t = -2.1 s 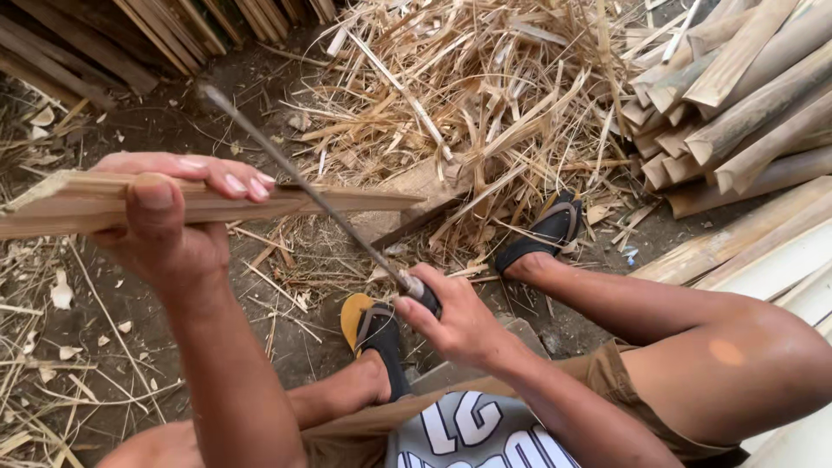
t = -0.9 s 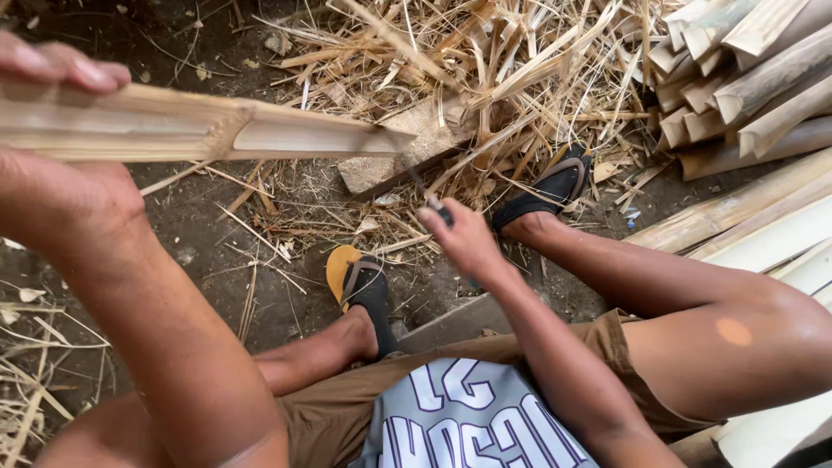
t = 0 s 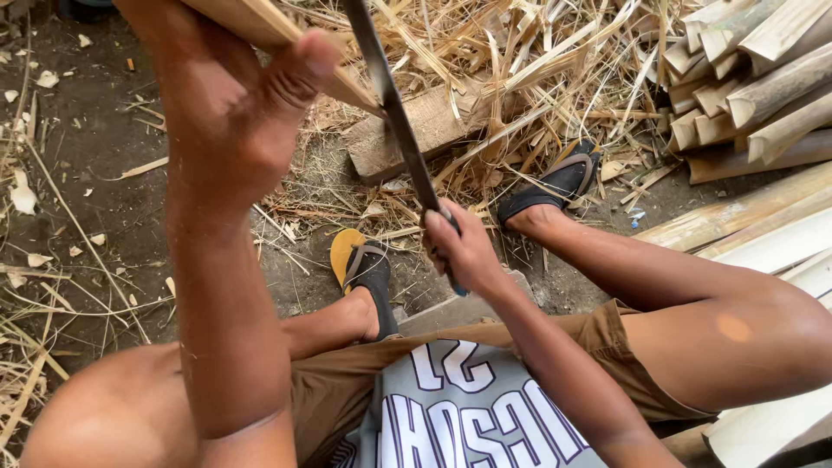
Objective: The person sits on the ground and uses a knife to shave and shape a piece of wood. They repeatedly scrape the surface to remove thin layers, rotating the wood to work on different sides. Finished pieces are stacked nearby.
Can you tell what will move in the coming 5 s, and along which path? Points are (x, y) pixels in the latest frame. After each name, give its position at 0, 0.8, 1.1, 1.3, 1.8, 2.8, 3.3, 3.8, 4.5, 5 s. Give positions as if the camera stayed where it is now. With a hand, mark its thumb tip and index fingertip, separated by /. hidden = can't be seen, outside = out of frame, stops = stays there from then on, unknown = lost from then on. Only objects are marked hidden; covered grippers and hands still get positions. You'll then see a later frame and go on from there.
machete knife with dark handle: (406, 140) (423, 180) (406, 155) (384, 135) (410, 155) (433, 164) (418, 126) (411, 151) (413, 136) (425, 139)
split bamboo slat: (279, 32) (271, 64) (236, 52) (249, 34) (252, 36) (257, 53) (241, 128) (254, 139) (251, 134) (258, 121)
left hand: (295, 60)/outside (208, 1)/outside (205, 12)/outside (270, 31)/outside outside (305, 39)/(291, 14) (244, 83)/(225, 71) (279, 102)/(245, 91) (284, 98)/(230, 76) (289, 92)/(247, 75)
right hand: (426, 216)/(429, 230) (430, 205)/(439, 223) (431, 211)/(433, 224) (413, 226)/(414, 228) (425, 207)/(431, 222) (443, 218)/(451, 203) (420, 179)/(430, 166) (417, 208)/(422, 199) (419, 191)/(426, 186) (431, 201)/(434, 195)

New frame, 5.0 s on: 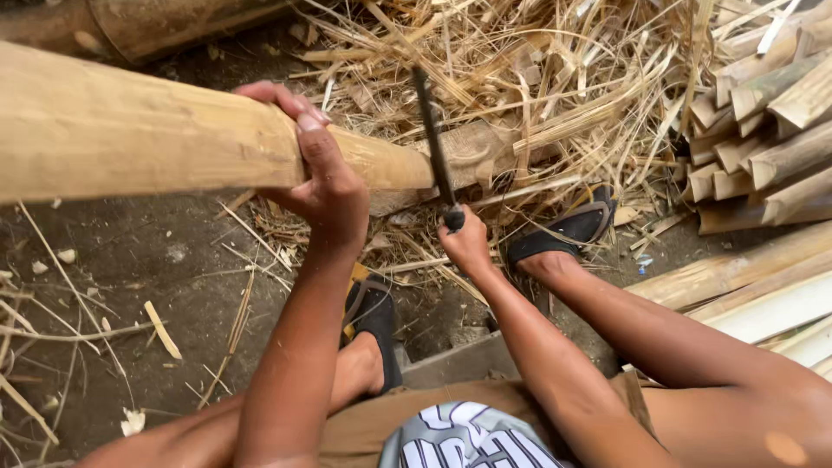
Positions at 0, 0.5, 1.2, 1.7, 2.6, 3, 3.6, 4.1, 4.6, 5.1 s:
machete knife with dark handle: (437, 153) (613, 95) (443, 141) (432, 119) (474, 113) stops
split bamboo slat: (273, 146) (266, 154) (261, 145) (263, 135) (787, 131) outside outside stops
split bamboo slat with pale inside: (734, 266) (734, 266) (734, 266) (734, 266) (734, 266) (734, 266) (703, 265) (739, 254) (814, 190) (458, 147)
left hand: (319, 125)/(272, 106) (307, 125)/(270, 104) (291, 121)/(254, 94) (304, 107)/(306, 102) (670, 242)/(678, 219) (707, 245)/(719, 234) (653, 246)/(653, 246) (690, 224)/(670, 235) (729, 203)/(687, 208) (464, 53)/outside
right hand: (440, 224)/(444, 218) (484, 179)/(489, 180) (439, 205)/(445, 196) (440, 196)/(458, 151) (660, 241)/(693, 235) (762, 224)/(767, 247) (639, 275)/(674, 294) (700, 253)/(702, 257) (741, 231)/(743, 216) (515, 253)/(513, 235)

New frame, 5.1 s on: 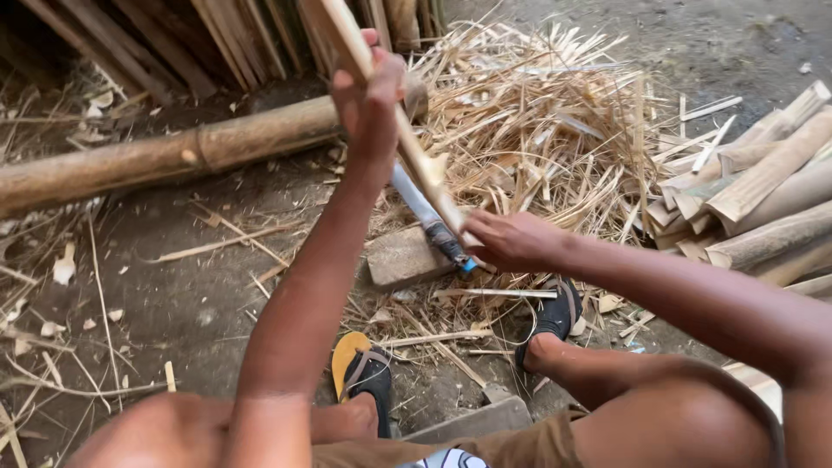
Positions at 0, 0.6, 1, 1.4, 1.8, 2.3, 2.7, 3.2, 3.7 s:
machete knife with dark handle: (429, 218) (439, 220) (437, 119) (414, 160) (427, 213) (438, 216) (434, 232) (402, 222) (395, 211)
split bamboo slat with pale inside: (397, 124) (339, 137) (362, 135) (361, 140) (344, 138) (338, 134) (345, 150) (345, 237) (361, 250)
left hand: (398, 69)/(379, 44) (391, 183)/(369, 142) (374, 57)/outside (349, 83)/(264, 7) (363, 100)/(270, 24) (365, 93)/(247, 19) (342, 104)/(242, 37) (305, 229)/(215, 175) (344, 279)/(262, 229)
right hand: (477, 254)/(476, 241) (446, 248)/(445, 253) (454, 229)/(465, 211) (443, 249)/(451, 245) (434, 255)/(441, 246) (451, 276)/(457, 267) (456, 289)/(461, 272) (439, 298)/(446, 282) (438, 316)/(450, 297)

